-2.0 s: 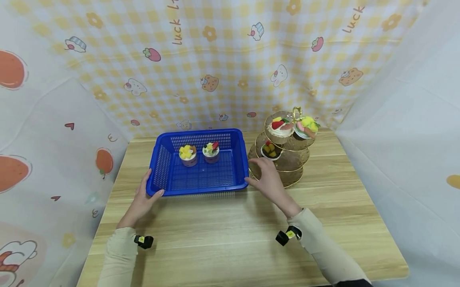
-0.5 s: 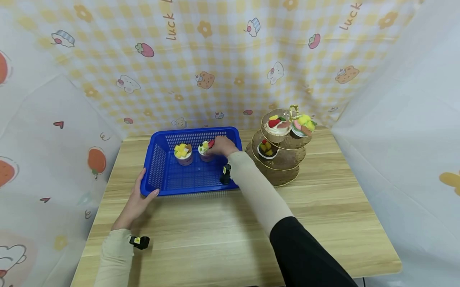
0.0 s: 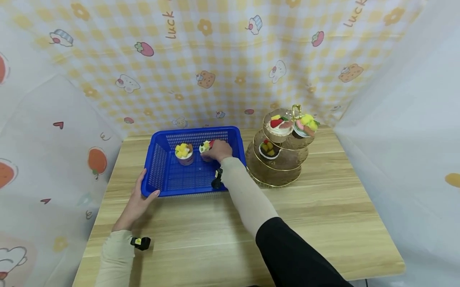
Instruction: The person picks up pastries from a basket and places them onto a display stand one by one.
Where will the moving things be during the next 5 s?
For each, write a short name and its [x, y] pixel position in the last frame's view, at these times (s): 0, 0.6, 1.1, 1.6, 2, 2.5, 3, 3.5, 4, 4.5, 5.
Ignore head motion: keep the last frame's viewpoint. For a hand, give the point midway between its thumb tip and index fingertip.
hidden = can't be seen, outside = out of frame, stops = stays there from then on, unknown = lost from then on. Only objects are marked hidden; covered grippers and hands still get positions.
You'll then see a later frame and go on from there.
strawberry and kiwi cupcake: [206, 150] [205, 150] [204, 150] [207, 146] [206, 137] [201, 127] [198, 130] [208, 144] [233, 160] [263, 173] [292, 168]
right hand: [203, 155] [203, 154] [203, 153] [205, 148] [204, 137] [196, 126] [195, 129] [205, 143] [230, 163] [261, 175] [291, 171]

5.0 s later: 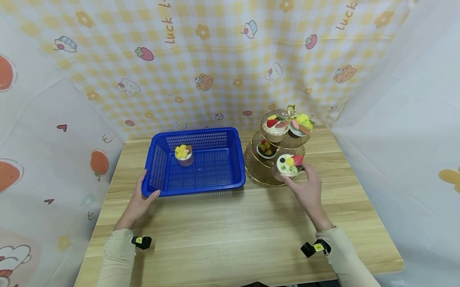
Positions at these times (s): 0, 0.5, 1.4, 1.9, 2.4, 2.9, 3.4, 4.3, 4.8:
strawberry and kiwi cupcake: [288, 166] [299, 159] [296, 151] [293, 149] stops
right hand: [287, 170] [298, 162] [293, 151] [291, 149] [289, 149] [288, 150] [297, 150] [278, 183] [236, 178]

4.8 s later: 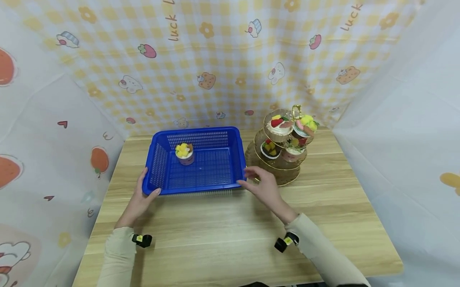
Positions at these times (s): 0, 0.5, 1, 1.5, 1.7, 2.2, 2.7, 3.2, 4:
right hand: [238, 178] [199, 154] [188, 149] [185, 151] [185, 153] [183, 155] [185, 158] [182, 151] [185, 146]

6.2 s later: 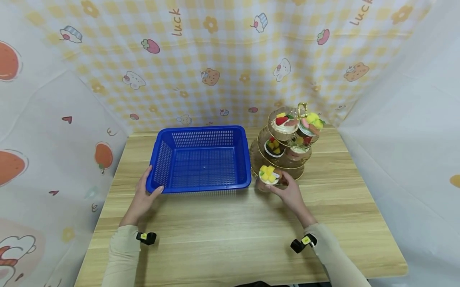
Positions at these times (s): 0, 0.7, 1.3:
yellow mango cupcake: [268, 177] [267, 172] [268, 166]
right hand: [269, 179] [268, 175] [267, 170]

